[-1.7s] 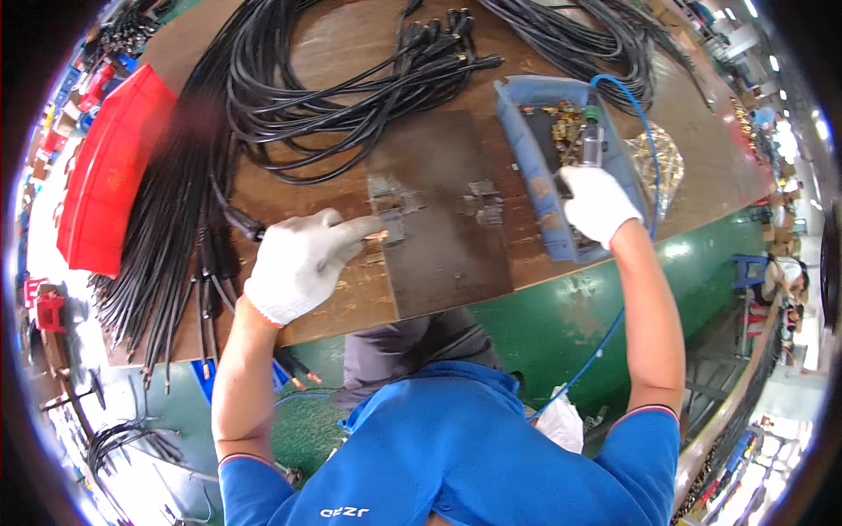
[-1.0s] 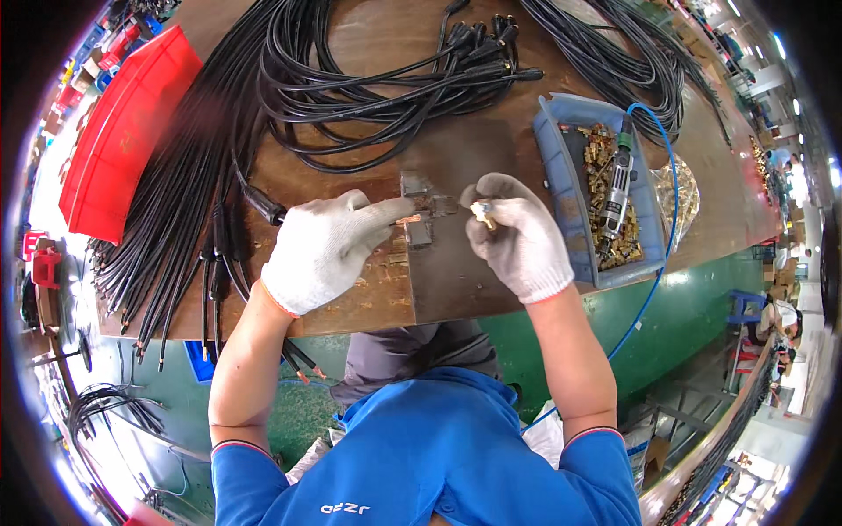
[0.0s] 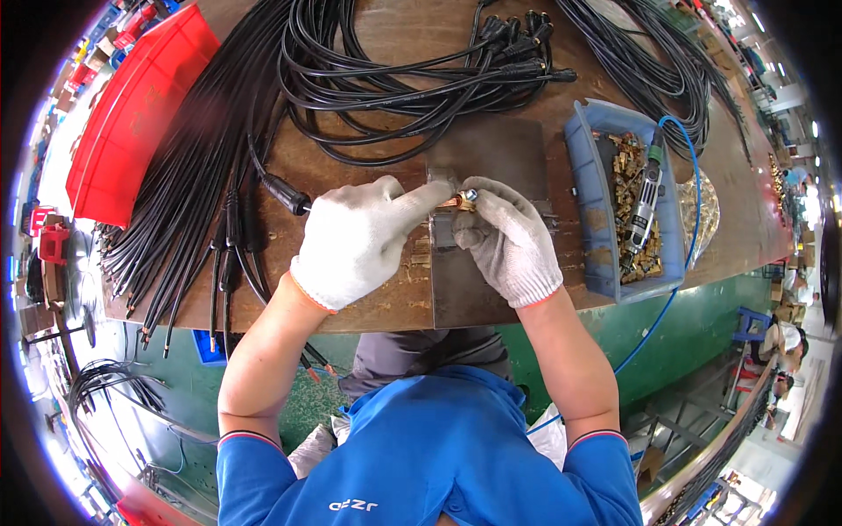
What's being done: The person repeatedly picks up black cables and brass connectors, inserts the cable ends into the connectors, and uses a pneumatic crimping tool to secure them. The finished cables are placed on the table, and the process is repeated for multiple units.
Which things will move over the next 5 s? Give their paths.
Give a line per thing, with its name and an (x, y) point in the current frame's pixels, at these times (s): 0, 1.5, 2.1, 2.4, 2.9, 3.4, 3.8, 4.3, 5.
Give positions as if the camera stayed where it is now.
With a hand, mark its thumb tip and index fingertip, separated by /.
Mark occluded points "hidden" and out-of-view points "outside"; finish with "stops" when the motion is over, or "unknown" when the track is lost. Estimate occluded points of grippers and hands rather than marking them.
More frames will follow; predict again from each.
brass connector: (466, 200) (434, 204) (451, 201) (450, 201) (444, 202) (448, 203) (446, 203) (445, 205) (441, 212)
silver and green pneumatic tool with blue hose: (647, 196) (647, 196) (654, 199) (673, 184) (603, 162) (532, 139) (499, 130) (497, 138) (694, 179)
left hand: (401, 219)/(442, 185) (415, 214)/(421, 198) (423, 210)/(425, 198) (421, 207)/(424, 196) (414, 210)/(420, 196) (416, 211)/(421, 199) (412, 210)/(422, 195) (411, 210)/(419, 196) (415, 217)/(422, 199)
right hand: (491, 197)/(466, 183) (448, 203)/(453, 190) (646, 202)/(677, 185) (656, 194)/(679, 174) (601, 120)/(609, 99) (461, 124)/(482, 90) (418, 167)/(424, 131) (418, 166)/(426, 140) (692, 139)/(694, 144)

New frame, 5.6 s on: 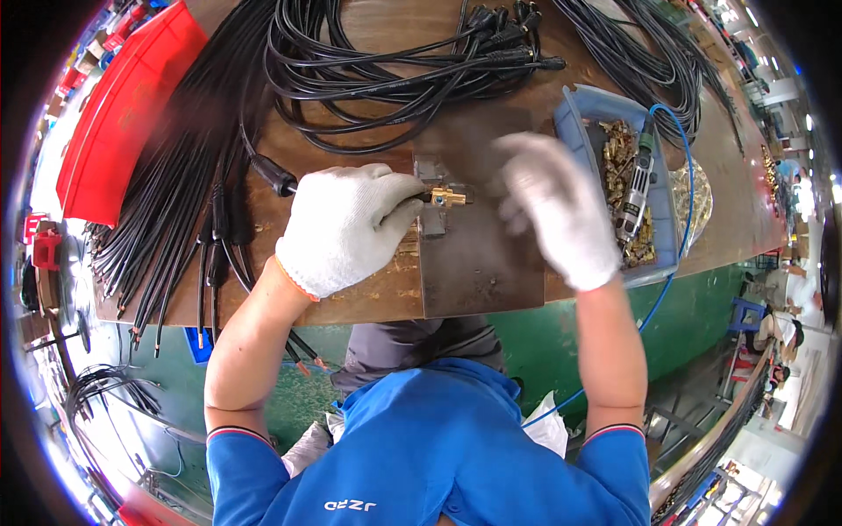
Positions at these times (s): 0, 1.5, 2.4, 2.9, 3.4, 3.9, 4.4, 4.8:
black cable with rubber sleeve: (274, 174) (363, 198) (394, 211) (424, 158) (412, 78) (447, 78) (410, 83) (399, 194)
brass connector: (447, 197) (439, 193) (427, 211) (460, 165) (453, 117) (443, 148) (433, 181) (425, 209)
left hand: (413, 203)/(411, 190) (359, 221)/(363, 168) (391, 232)/(399, 190) (398, 186)/(451, 107) (388, 5)/(439, 32) (459, 99)/(468, 107) (446, 88)/(451, 91) (347, 128)/(402, 154)
right hand: (510, 173)/(508, 152) (455, 212)/(460, 182) (448, 223)/(452, 206) (430, 164)/(435, 156) (485, 76)/(465, 77) (477, 71)/(451, 86) (455, 83)/(438, 82) (396, 233)/(416, 173)

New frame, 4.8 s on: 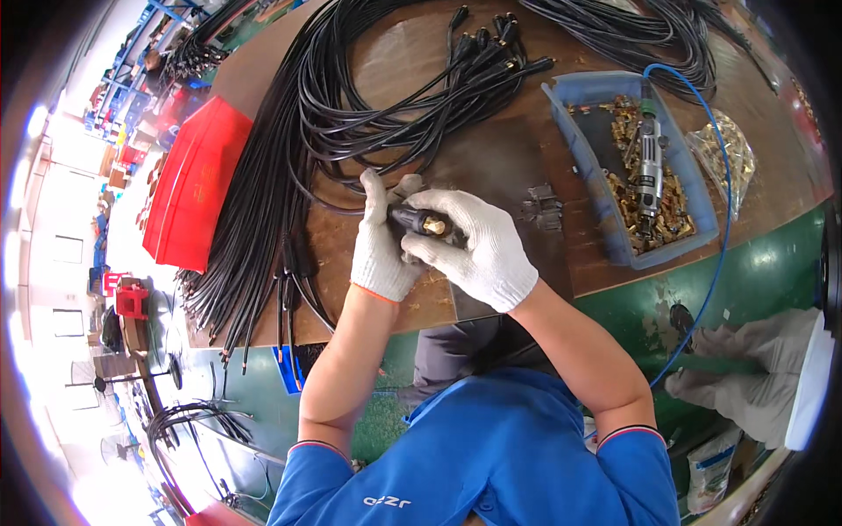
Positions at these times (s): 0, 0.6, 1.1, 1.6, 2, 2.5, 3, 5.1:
black cable with rubber sleeve: (410, 218) (411, 194) hidden hidden hidden hidden hidden hidden
black cable with rubber sleeve: hidden (294, 256) (302, 252) (306, 229) (299, 239) stops
brass connector: (434, 226) (449, 181) hidden hidden hidden hidden hidden hidden
brass connector: hidden hidden hidden hidden hidden hidden (490, 192) (448, 212)
left hand: (362, 176)/(414, 186) (363, 201)/(432, 207) (317, 313)/(321, 299) (375, 259)/(379, 240) (411, 256)/(415, 242) (429, 250)/(443, 231) (416, 237)/(440, 204) (430, 224)/(435, 212)
right hand: (407, 248)/(413, 199) (422, 194)/(423, 172) (445, 203)/(439, 200) (454, 269)/(467, 261) (501, 233)/(512, 232) (610, 126)/(611, 125) (505, 177)/(494, 171) (458, 206)/(461, 196)

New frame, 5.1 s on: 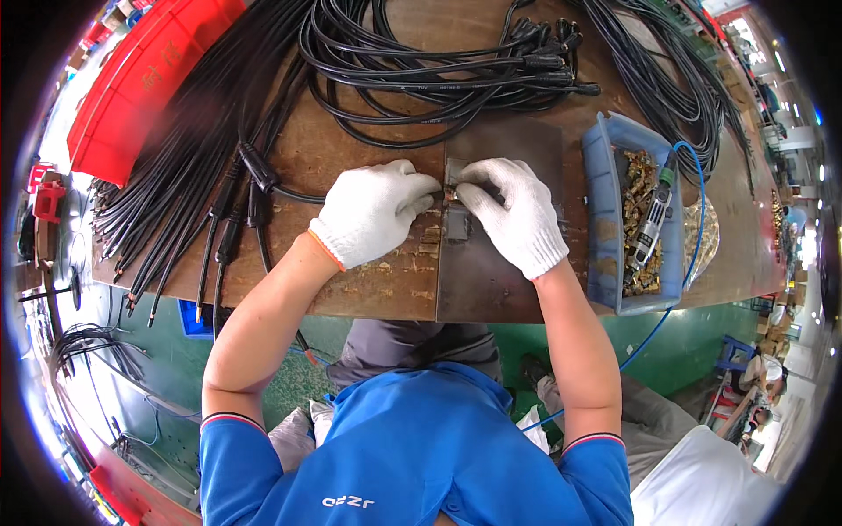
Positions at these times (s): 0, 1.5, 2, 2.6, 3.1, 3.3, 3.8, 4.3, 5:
black cable with rubber sleeve: (258, 167) (260, 164) (260, 164) (260, 165) (259, 163) (253, 168) (250, 169) (260, 168) (328, 185)
brass connector: (449, 193) (461, 194) (464, 194) (457, 196) (459, 191) (456, 193) (451, 214) (449, 220) (494, 194)
silver and green pneumatic tool with blue hose: (654, 221) (587, 143) (556, 136) (533, 139) (598, 147) (690, 167) (648, 228) stops
left hand: (423, 199)/(432, 187) (427, 197)/(435, 184) (432, 196)/(440, 185) (428, 195)/(440, 185) (424, 190)/(434, 178) (426, 196)/(438, 178) (413, 219)/(418, 202) (428, 230)/(434, 213) (325, 204)/(335, 156)
right hand: (464, 191)/(469, 182) (594, 110)/(583, 82) (487, 162)/(498, 109) (450, 154)/(468, 131) (568, 104)/(556, 87) (700, 125)/(691, 119) (655, 188)/(682, 181) (465, 220)/(450, 214) (514, 201)/(489, 182)

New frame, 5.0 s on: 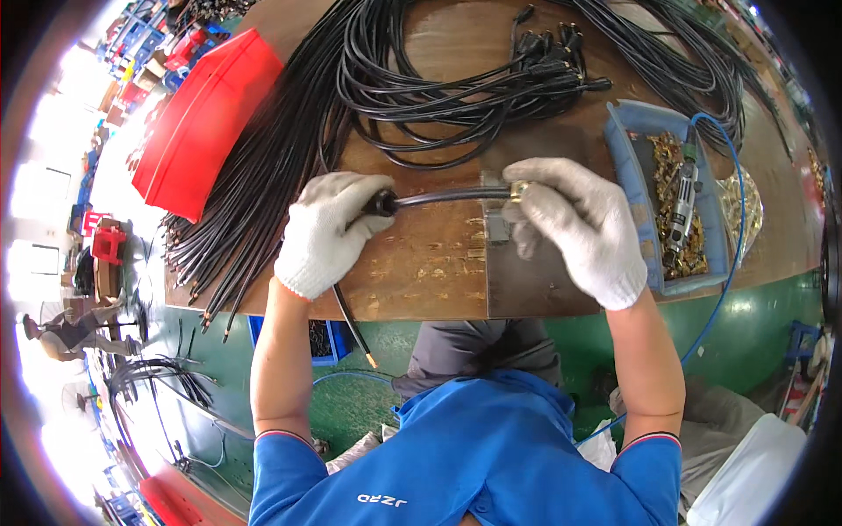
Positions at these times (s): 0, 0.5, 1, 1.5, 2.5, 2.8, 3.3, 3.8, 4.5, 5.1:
black cable with rubber sleeve: (378, 203) (428, 220) (446, 227) (457, 232) (509, 119) (493, 102) (508, 120) (478, 140) (477, 215) hidden
brass connector: (518, 192) (493, 214) (475, 230) (483, 233) (511, 165) (518, 148) (511, 147) (505, 146) (491, 228) hidden
left hand: (380, 223)/(383, 182) (421, 245)/(426, 199) (452, 255)/(446, 212) (461, 259)/(455, 217) (484, 163)/(467, 148) (485, 46)/(514, 90) (519, 127)/(536, 133) (447, 93)/(475, 124) (439, 155)/(498, 173) (333, 273)/(315, 263)
right hand: (526, 190)/(508, 180) (511, 225)/(512, 205) (498, 240)/(499, 221) (502, 242)/(498, 226) (555, 115)/(531, 123) (564, 100)/(535, 108) (534, 104)/(506, 108) (572, 122)/(542, 120) (472, 238)/(486, 199) (516, 191)/(504, 184)

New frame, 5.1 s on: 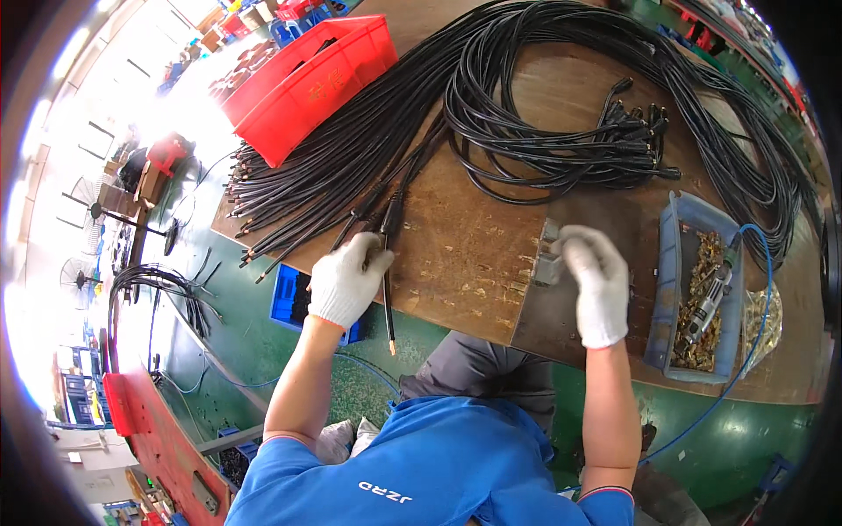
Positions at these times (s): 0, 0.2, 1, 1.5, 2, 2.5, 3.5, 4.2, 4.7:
black cable with rubber sleeve: (368, 247) (371, 234) (463, 210) (444, 219) (458, 208) (461, 206) (450, 206) (433, 203) (427, 199)
brass connector: hidden hidden hidden hidden hidden (603, 265) (576, 264) (549, 248) (544, 247)
left hand: (388, 259)/(375, 244) (402, 274)/(384, 240) (498, 281)/(518, 267) (481, 276)/(497, 264) (522, 265)/(543, 249) (523, 270)/(559, 252) (516, 266)/(564, 250) (523, 253)/(537, 239) (523, 248)/(532, 237)
right hand: (571, 243)/(562, 234) (522, 268)/(519, 260) (535, 300)/(545, 298) (683, 249)/(681, 244) (694, 251)/(696, 243) (613, 276)/(608, 257) (588, 272)/(579, 254) (558, 258)/(557, 244) (554, 254)/(555, 241)

